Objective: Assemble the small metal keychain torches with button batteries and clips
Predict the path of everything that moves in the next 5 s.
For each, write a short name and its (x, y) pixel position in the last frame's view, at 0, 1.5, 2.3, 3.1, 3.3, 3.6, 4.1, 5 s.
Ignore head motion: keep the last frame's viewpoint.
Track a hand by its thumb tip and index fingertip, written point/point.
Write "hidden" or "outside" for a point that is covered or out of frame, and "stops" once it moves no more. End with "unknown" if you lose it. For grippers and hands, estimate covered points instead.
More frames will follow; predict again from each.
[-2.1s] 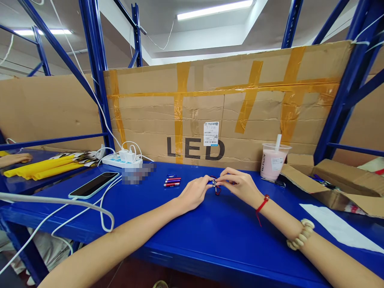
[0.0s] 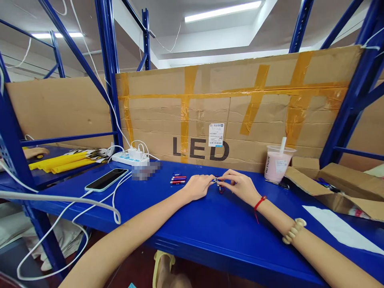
blue metal torch body: (213, 182) (214, 184) (212, 186) (210, 182) (206, 181) (207, 180) (208, 179) (201, 173)
silver torch end cap: (217, 181) (218, 181) (219, 176) (225, 158) (230, 161) (236, 163) (228, 190) (228, 190)
left hand: (211, 182)/(213, 180) (214, 186)/(217, 184) (213, 188)/(215, 186) (212, 182)/(210, 183) (210, 182)/(209, 182) (212, 180)/(213, 181) (213, 180)/(214, 182) (205, 174)/(204, 173)
right hand: (219, 182)/(218, 181) (217, 185)/(219, 185) (216, 185)/(218, 188) (215, 179)/(216, 184) (213, 178)/(213, 184) (213, 177)/(212, 181) (213, 180)/(211, 181) (216, 225)/(206, 214)

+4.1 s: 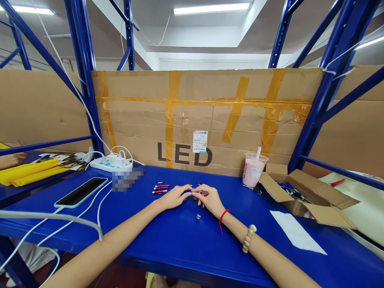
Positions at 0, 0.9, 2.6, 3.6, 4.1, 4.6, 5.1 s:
blue metal torch body: (188, 191) (183, 184) (175, 182) (170, 182) (173, 180) (181, 186) (188, 192)
left hand: (192, 192)/(194, 193) (186, 185)/(185, 184) (176, 176)/(176, 189) (172, 176)/(174, 181) (174, 175)/(178, 181) (182, 189)/(178, 193) (186, 193)/(190, 196)
right hand: (192, 193)/(191, 192) (189, 244)/(183, 230) unknown

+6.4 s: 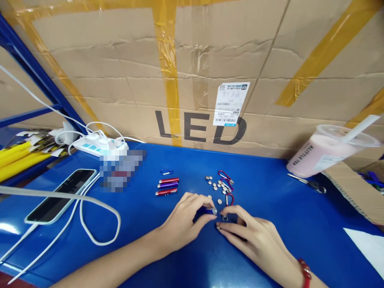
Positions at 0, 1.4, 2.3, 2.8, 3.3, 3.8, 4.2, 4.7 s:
blue metal torch body: (210, 211) (215, 221) (200, 199) (202, 199) (202, 204) (209, 216) (209, 212) (209, 212)
silver button battery: (218, 226) (226, 223) (219, 217) (215, 213) (215, 213) (215, 213) (224, 227) (227, 234)
left hand: (213, 214)/(214, 210) (221, 225)/(221, 219) (208, 203)/(205, 198) (207, 202)/(208, 202) (207, 206)/(208, 206) (216, 221)/(217, 216) (215, 217)/(215, 213) (215, 216)/(215, 211)
right hand: (227, 228)/(219, 228) (232, 232)/(223, 226) (228, 222)/(222, 200) (223, 234)/(217, 200) (226, 226)/(219, 219) (229, 219)/(217, 208) (225, 225)/(212, 214) (225, 224)/(221, 224)

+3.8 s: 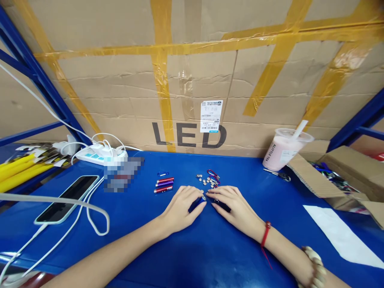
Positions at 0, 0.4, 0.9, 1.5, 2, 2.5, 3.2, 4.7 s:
blue metal torch body: (199, 200) (199, 197) (198, 197) (199, 202) (199, 204) (195, 191) (197, 195) (202, 201)
silver button battery: (204, 198) (207, 201) (209, 205) (208, 203) (206, 205) hidden hidden hidden
left hand: (204, 202)/(204, 200) (203, 200)/(203, 198) (203, 199)/(203, 196) (207, 208)/(204, 203) (205, 207)/(204, 203) (198, 192)/(196, 192) (201, 196)/(199, 198) (203, 203)/(204, 203)
right hand: (215, 203)/(205, 195) (211, 207)/(201, 200) (211, 206)/(208, 206) (212, 207)/(207, 203) (210, 209)/(205, 205) (208, 208)/(203, 188) (207, 212)/(201, 197) (222, 194)/(216, 192)

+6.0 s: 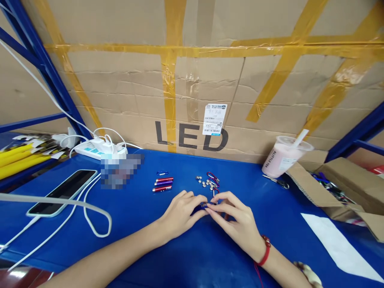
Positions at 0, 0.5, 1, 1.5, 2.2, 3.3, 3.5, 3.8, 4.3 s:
blue metal torch body: (203, 206) (199, 200) (202, 206) (210, 204) (210, 204) (210, 213) (211, 211) (207, 207) (201, 200)
silver torch end cap: (208, 206) (214, 205) (211, 210) (217, 202) (215, 203) (215, 214) (216, 212) (214, 205) (208, 196)
left hand: (207, 211)/(206, 206) (205, 205)/(202, 199) (208, 211)/(208, 208) (215, 207)/(217, 207) (214, 205)/(217, 205) (212, 214)/(215, 215) (213, 214)/(221, 211) (212, 208)/(216, 207) (208, 199)/(211, 198)
right hand: (211, 211)/(207, 209) (213, 211)/(211, 203) (212, 211)/(216, 209) (218, 198)/(216, 198) (219, 202)/(216, 203) (213, 217)/(216, 218) (214, 216)/(217, 217) (215, 207)/(218, 208) (216, 201)/(218, 203)

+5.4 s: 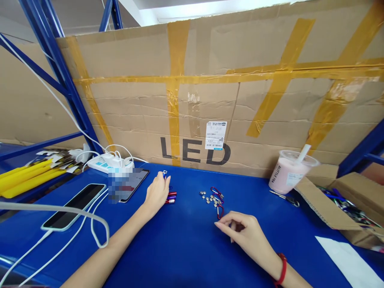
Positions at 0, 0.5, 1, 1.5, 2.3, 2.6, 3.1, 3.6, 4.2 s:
blue metal torch body: (164, 177) (159, 181) (157, 180) (154, 178) (188, 207) (189, 208) (192, 211) (194, 213) (195, 214)
silver torch end cap: (165, 172) (160, 175) (158, 174) (154, 173) (189, 198) (191, 200) (194, 203) (197, 206) (197, 206)
blue carabiner clip: (168, 188) (168, 188) (164, 190) (162, 192) (209, 224) (211, 225) (211, 230) (211, 228) (213, 226)
left hand: (168, 178)/(165, 181) (163, 186)/(159, 183) (158, 187)/(158, 183) (158, 188)/(155, 182) (211, 219)/(194, 209) (212, 221)/(195, 211) (214, 222)/(195, 215) (213, 223)/(198, 217) (215, 221)/(200, 218)
right hand: (216, 224)/(219, 231) (220, 216)/(222, 220) (219, 218)/(221, 222) (219, 220)/(221, 223) (219, 227)/(212, 210) (217, 232)/(209, 217) (214, 234)/(209, 222) (215, 231)/(210, 224) (217, 227)/(211, 225)

